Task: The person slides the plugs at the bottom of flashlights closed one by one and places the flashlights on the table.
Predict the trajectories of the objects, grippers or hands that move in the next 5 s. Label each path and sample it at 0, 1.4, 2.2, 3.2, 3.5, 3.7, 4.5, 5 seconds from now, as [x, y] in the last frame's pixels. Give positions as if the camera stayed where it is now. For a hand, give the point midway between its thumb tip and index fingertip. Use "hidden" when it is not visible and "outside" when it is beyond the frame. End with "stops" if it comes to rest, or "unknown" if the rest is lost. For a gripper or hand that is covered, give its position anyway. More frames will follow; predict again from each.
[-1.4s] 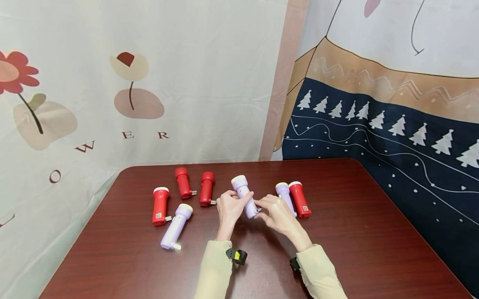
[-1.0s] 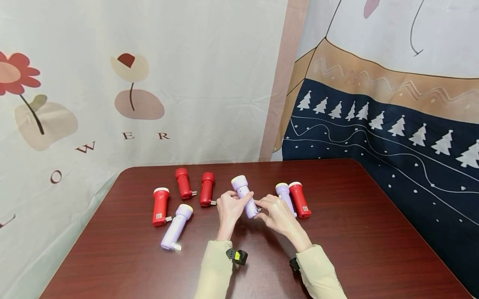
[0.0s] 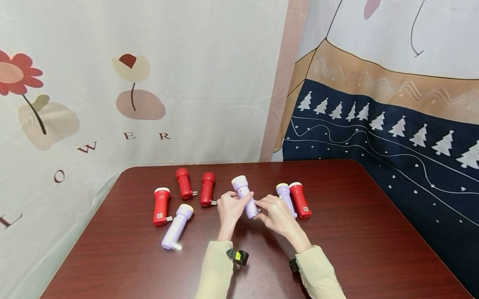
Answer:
lavender flashlight: [245, 198] [246, 198] [247, 197] [251, 200] [252, 200] [253, 201] [269, 203] [271, 204]
left hand: [240, 195] [241, 196] [241, 196] [245, 197] [246, 198] [247, 200] [265, 202] [267, 201]
right hand: [247, 210] [247, 210] [247, 210] [250, 213] [263, 204] [272, 203] [276, 207] [276, 207]

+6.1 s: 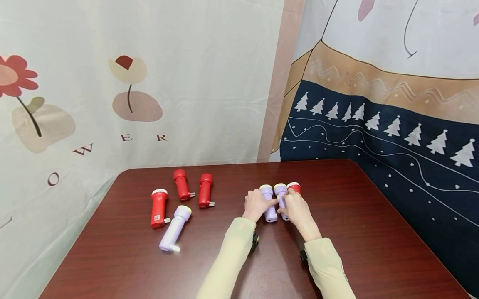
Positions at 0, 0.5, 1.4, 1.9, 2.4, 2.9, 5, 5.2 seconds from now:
lavender flashlight: [175, 228] [175, 228] [175, 228] [175, 228] [175, 228] [175, 228] hidden [189, 220]
left hand: [265, 201] [264, 203] [255, 199] [249, 198] [229, 197] [200, 206] unknown

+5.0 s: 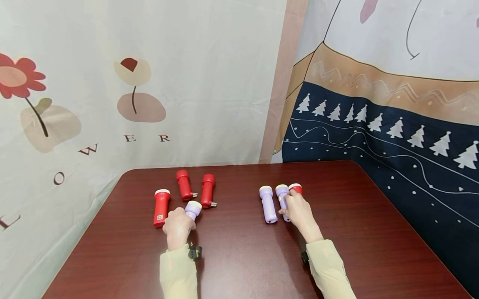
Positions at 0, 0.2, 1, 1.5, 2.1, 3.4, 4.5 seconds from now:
lavender flashlight: hidden [191, 220] [199, 216] [211, 212] [223, 206] [238, 198] [239, 197]
right hand: [276, 208] [275, 208] [271, 202] [262, 199] [251, 203] [240, 213] [240, 211]

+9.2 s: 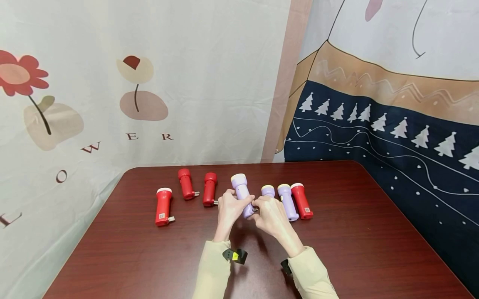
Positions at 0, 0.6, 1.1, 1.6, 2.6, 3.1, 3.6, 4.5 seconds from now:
lavender flashlight: [244, 196] [244, 195] [244, 195] [244, 195] [245, 193] [246, 196] [254, 204] [257, 205]
left hand: [239, 197] [239, 196] [240, 196] [239, 196] [240, 193] [242, 196] [249, 202] [253, 204]
right hand: [247, 212] [248, 211] [248, 211] [247, 211] [244, 209] [251, 208] [262, 211] [264, 212]

